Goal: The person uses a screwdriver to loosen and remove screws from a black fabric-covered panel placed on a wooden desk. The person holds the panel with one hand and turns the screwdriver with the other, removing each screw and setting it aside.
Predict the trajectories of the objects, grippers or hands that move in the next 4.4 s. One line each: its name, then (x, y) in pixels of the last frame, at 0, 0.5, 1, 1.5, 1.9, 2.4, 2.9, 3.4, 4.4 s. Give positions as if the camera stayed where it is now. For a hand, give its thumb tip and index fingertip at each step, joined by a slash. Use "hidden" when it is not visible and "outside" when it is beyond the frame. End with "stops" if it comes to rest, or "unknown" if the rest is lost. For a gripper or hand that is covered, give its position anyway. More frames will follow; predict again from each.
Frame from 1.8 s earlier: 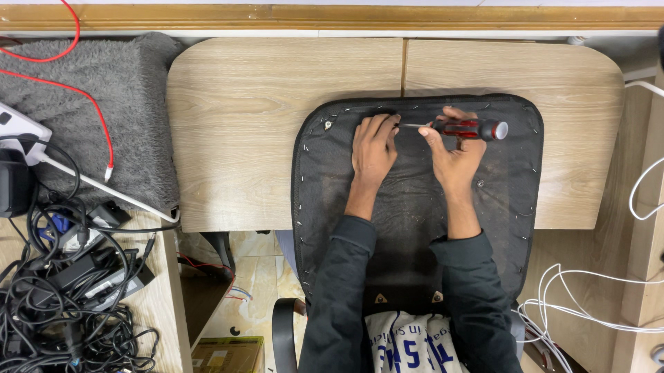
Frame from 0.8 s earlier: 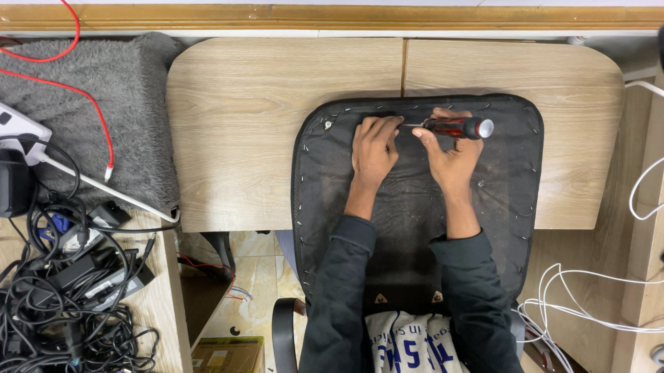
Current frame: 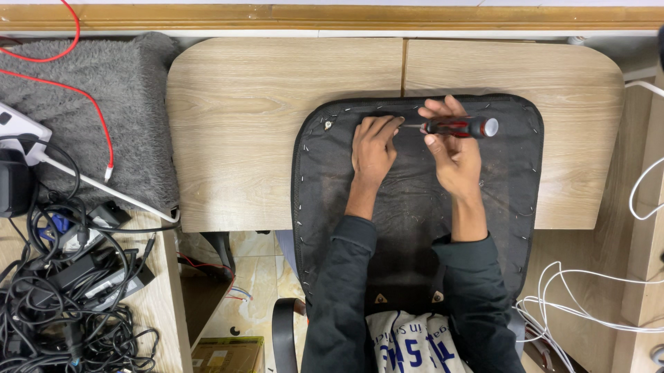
right hand: (426, 138)/(446, 105) (418, 134)/(439, 109) (418, 132)/(442, 111) (420, 127)/(441, 108) (421, 127)/(440, 105) (418, 131)/(434, 112) (421, 133)/(438, 109) (428, 135)/(442, 109) (424, 139)/(440, 114)

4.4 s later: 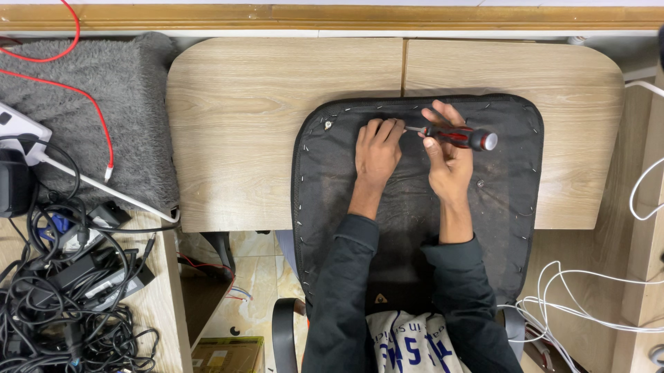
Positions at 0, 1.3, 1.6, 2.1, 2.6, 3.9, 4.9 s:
right hand: (424, 139)/(440, 114) (421, 133)/(436, 107) (412, 126)/(431, 112) stops

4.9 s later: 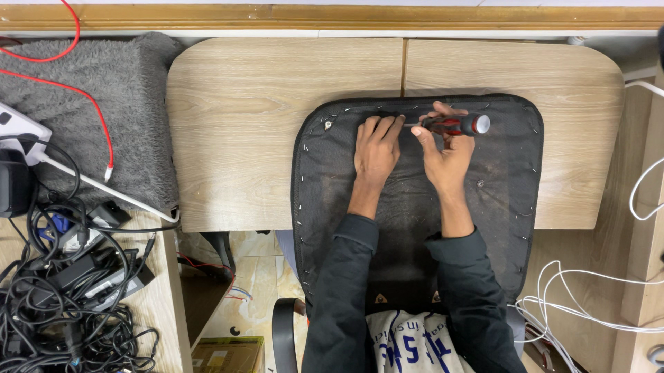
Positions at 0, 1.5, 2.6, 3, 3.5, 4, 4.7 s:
right hand: (413, 129)/(435, 104) (409, 130)/(440, 101) (409, 127)/(430, 107) (409, 130)/(430, 109) (412, 130)/(424, 113) (418, 131)/(433, 111) (414, 130)/(432, 114)

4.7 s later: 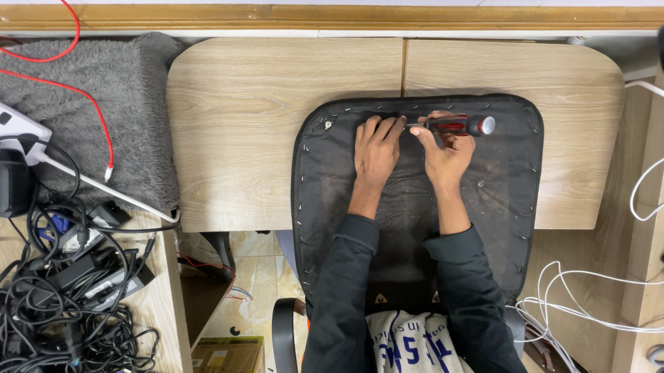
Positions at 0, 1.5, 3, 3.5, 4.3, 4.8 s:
red and black screwdriver: (450, 125) (445, 129) (445, 122) (438, 124) (437, 124) (442, 117)
right hand: (414, 129)/(432, 114) (417, 135)/(433, 107) (409, 129)/(430, 115) (409, 129)/(422, 110) (402, 132)/(418, 114) (408, 126)/(423, 109)

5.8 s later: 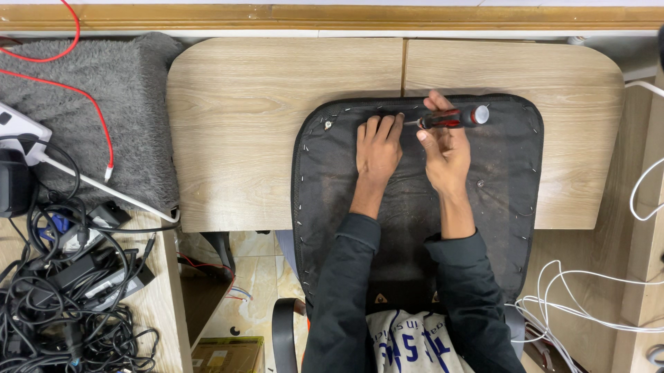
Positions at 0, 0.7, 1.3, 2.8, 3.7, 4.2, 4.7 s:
red and black screwdriver: (446, 119) (441, 118) (445, 121) (436, 116) (451, 159) (468, 126) (445, 103)
black fabric-covered seat panel: (417, 205) (417, 205) (417, 205) (417, 205) (419, 201) (423, 175) (421, 154)
left hand: (394, 132)/(400, 114) (398, 127)/(395, 119) (396, 128)/(397, 119) (398, 127)/(395, 120) (398, 138)/(395, 125) (413, 134)/(406, 122) (406, 98)/(397, 73)
right hand: (419, 131)/(435, 101) (411, 126)/(425, 114) (419, 130)/(435, 103) (417, 124)/(419, 106) (425, 153)/(445, 145) (453, 124)/(467, 107) (422, 104)/(440, 83)

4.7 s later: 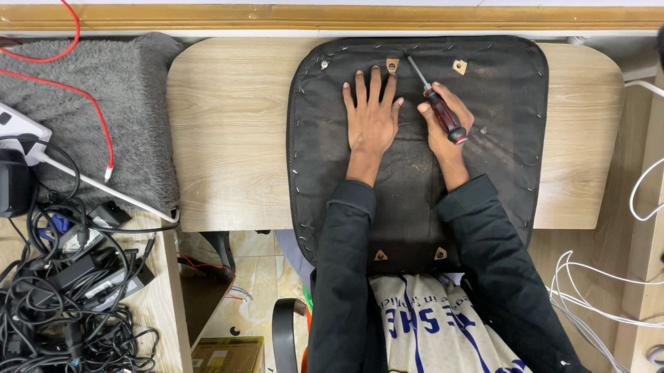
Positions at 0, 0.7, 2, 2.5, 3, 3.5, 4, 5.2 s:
red and black screwdriver: (439, 105) (443, 106) (462, 118) (479, 119) (455, 101) (465, 99) (458, 110) (457, 116)
black fabric-covered seat panel: (416, 155) (415, 156) (433, 159) stops
left hand: (401, 100)/(392, 75) (348, 116)/(308, 95) (382, 134)/(340, 88) (397, 139)/(401, 119) (391, 133)/(386, 95) (388, 136)/(391, 128) (388, 135)/(391, 128) (382, 131)/(387, 125)
right hand: (416, 106)/(434, 84) (422, 109)/(437, 88) (439, 117)/(449, 106) (464, 113)/(471, 108) (445, 98)/(445, 93) (446, 100)/(458, 84) (429, 114)/(451, 92) (430, 117)/(451, 98)

